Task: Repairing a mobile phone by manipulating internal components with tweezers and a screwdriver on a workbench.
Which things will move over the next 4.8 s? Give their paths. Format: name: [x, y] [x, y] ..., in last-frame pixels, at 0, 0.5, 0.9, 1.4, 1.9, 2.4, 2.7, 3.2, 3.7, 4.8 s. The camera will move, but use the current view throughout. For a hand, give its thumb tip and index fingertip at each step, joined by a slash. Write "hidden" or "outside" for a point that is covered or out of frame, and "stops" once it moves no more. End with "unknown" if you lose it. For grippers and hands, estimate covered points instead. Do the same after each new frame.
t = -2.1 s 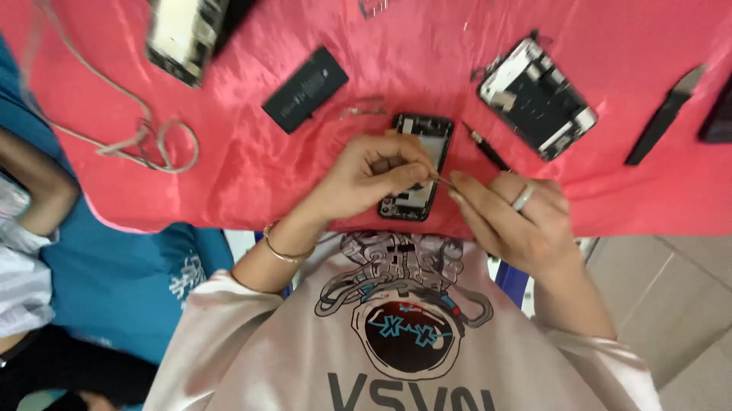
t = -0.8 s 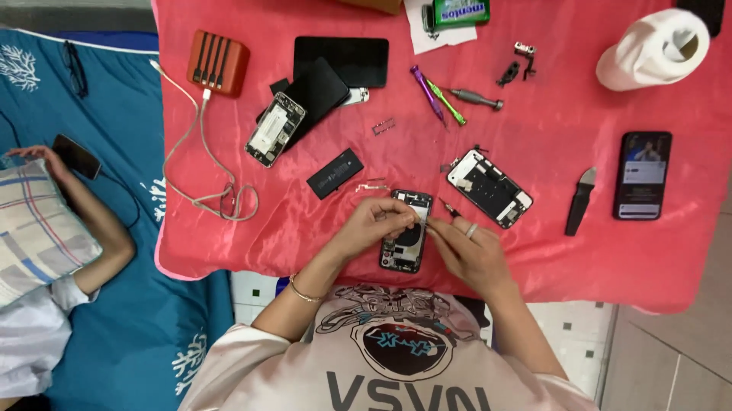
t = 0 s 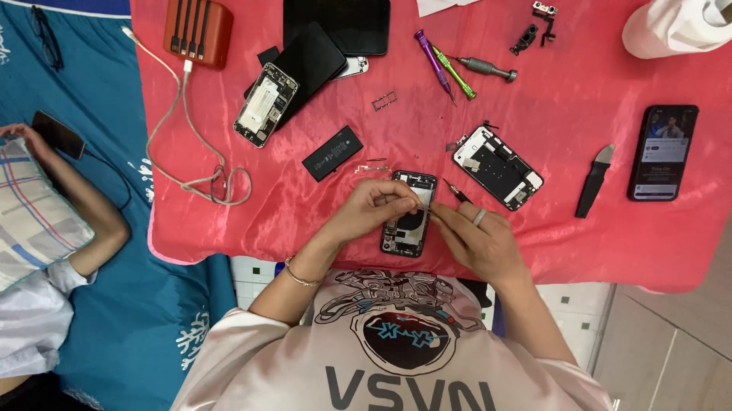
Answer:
metal tweezers: [430, 210] [429, 208] [429, 209] [429, 210] [433, 199] [429, 189] [426, 189] [424, 190] [424, 191] [465, 187]
left hand: [412, 203]/[420, 203] [412, 200]/[420, 202] [413, 200]/[421, 202] [411, 201]/[421, 203] [399, 191]/[408, 187] [391, 182]/[395, 166] stops
right hand: [437, 214]/[431, 210] [433, 210]/[427, 204] [435, 210]/[431, 206] [434, 210]/[428, 206] [437, 199]/[432, 192] [431, 185]/[430, 178] [428, 183]/[427, 176] [427, 182]/[426, 176] [429, 182]/[427, 176] [463, 176]/[467, 171]

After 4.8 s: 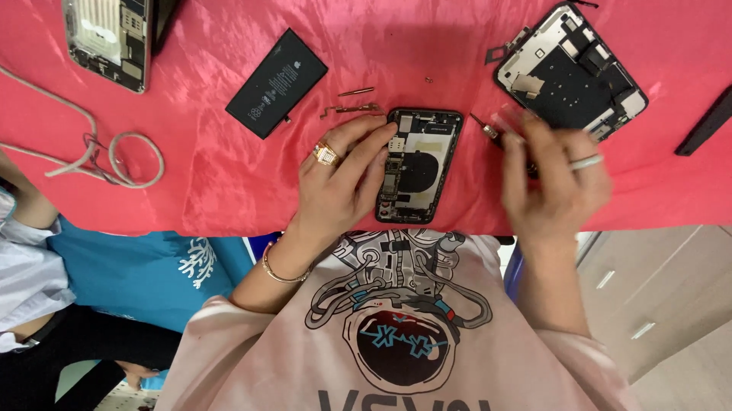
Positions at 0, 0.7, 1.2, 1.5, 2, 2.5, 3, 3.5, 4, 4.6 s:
black precision screwdriver: [498, 137] [531, 160] [518, 161] [511, 154] [505, 146] [504, 146] [500, 147] [499, 149] [496, 149] [467, 168]
right hand: [517, 125]/[527, 118] [522, 159]/[531, 152] [500, 146]/[504, 143] [479, 137]/[483, 134] [471, 135]/[476, 130] [471, 133]/[475, 131] [468, 133]/[470, 131] [468, 132]/[468, 134] [464, 135]/[462, 133] [468, 171]/[465, 156]

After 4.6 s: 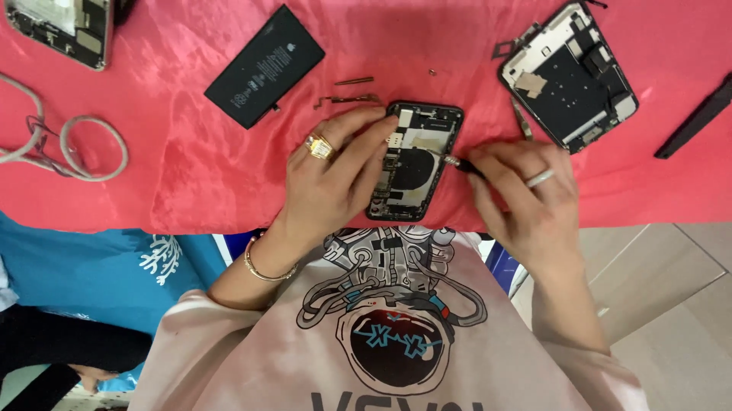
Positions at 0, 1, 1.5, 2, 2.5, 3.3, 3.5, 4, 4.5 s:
metal tweezers: [523, 121] [485, 144] [469, 137] [482, 125] [491, 118] [490, 153] [458, 179] [460, 206] [523, 160]
left hand: [379, 140]/[391, 119] [381, 138]/[389, 114] [375, 139]/[382, 112] [371, 141]/[380, 116] [372, 144]/[382, 119] [368, 150]/[376, 129] [386, 179]/[390, 145] [438, 207]/[447, 202] [414, 189]/[422, 180]
right hand: [472, 172]/[471, 156] [484, 145]/[484, 137] [454, 135]/[460, 139] [447, 116]/[455, 126] [459, 114]/[468, 130] [467, 148]/[471, 157] [468, 187]/[471, 182] [470, 226]/[483, 221] [518, 171]/[529, 162]

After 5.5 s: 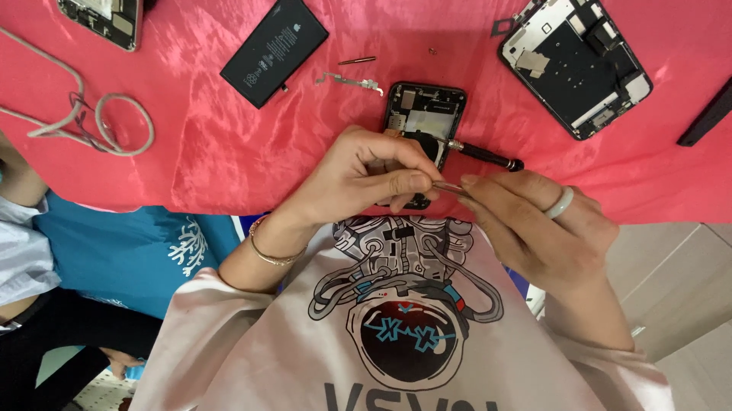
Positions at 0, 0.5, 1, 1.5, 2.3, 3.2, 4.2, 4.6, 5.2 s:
metal tweezers: [453, 188] [451, 189] [452, 191] [462, 124] [450, 110] [457, 112] [509, 111] stops
black precision screwdriver: [485, 155] [485, 155] [485, 155] [485, 155] [485, 155] [485, 155] [491, 207] [509, 149] [506, 136]
left hand: [428, 183]/[443, 180] [425, 185]/[441, 181] [424, 188]/[439, 182] [392, 135]/[396, 116] [382, 116]/[382, 91] [383, 116]/[383, 90] [426, 200]/[434, 181] [387, 131]/[387, 114] [412, 124]/[419, 95]
right hand: [462, 198]/[470, 183] [461, 199]/[469, 184] [462, 201]/[465, 189] [464, 133]/[469, 124] [449, 111]/[454, 99] [454, 117]/[459, 106] [462, 218]/[466, 191] [480, 137]/[489, 133] [465, 121]/[479, 109]

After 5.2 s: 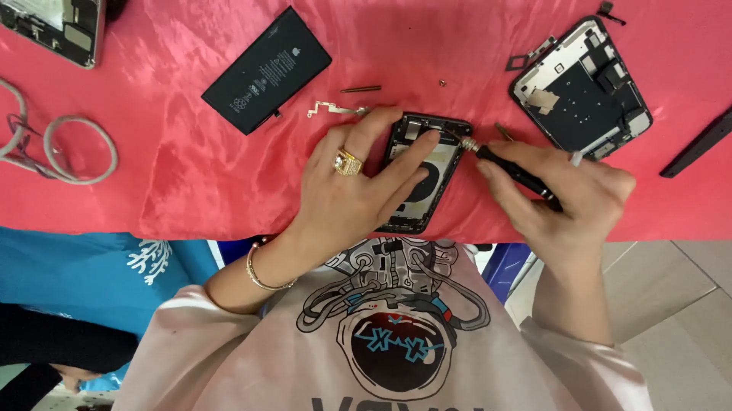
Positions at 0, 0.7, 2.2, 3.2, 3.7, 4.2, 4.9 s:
metal tweezers: [504, 134] [504, 134] [504, 134] [482, 136] [470, 137] [448, 127] [446, 129]
black precision screwdriver: [512, 171] [510, 175] [517, 192] [484, 198] stops
left hand: [420, 160]/[432, 133] [423, 157]/[433, 135] [417, 158]/[423, 135] [423, 176]/[421, 146] [421, 176]/[418, 149] [417, 155]/[413, 128] [414, 148]/[406, 124]
right hand: [479, 162]/[495, 152] [480, 156]/[489, 152] [492, 184]/[498, 175] [497, 195]/[502, 147] [485, 167]/[481, 152] [469, 136]/[469, 126] [467, 127]/[464, 124]

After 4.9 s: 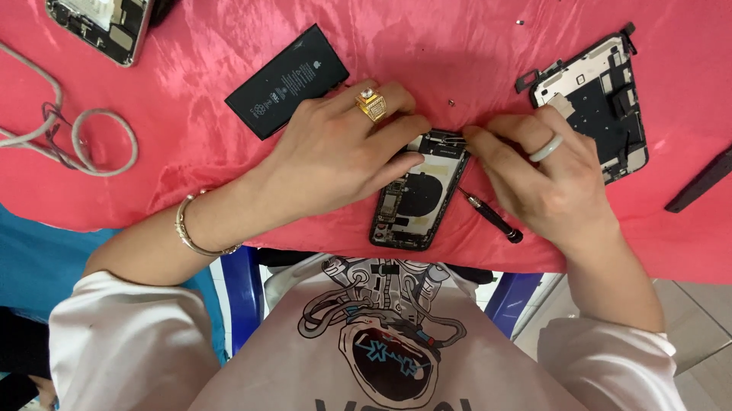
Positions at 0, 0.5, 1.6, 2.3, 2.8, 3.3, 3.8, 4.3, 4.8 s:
metal tweezers: [456, 143] [464, 155] [508, 183] [467, 178] [464, 180] [462, 180] [466, 146] [457, 140] [459, 139]
left hand: [425, 148]/[419, 124] [437, 155]/[434, 131] [441, 167]/[448, 160] [441, 178]/[449, 171] [440, 180]/[445, 173] [437, 179]/[443, 172] [420, 135]/[426, 128] [413, 132]/[424, 120] [413, 133]/[420, 121]
right hand: [478, 133]/[476, 129] [479, 157]/[476, 143] [482, 200]/[493, 171] [478, 174]/[480, 163] [475, 172]/[476, 164] [472, 179]/[476, 167] [476, 147]/[483, 140] [474, 136]/[475, 131] [475, 137]/[477, 131]

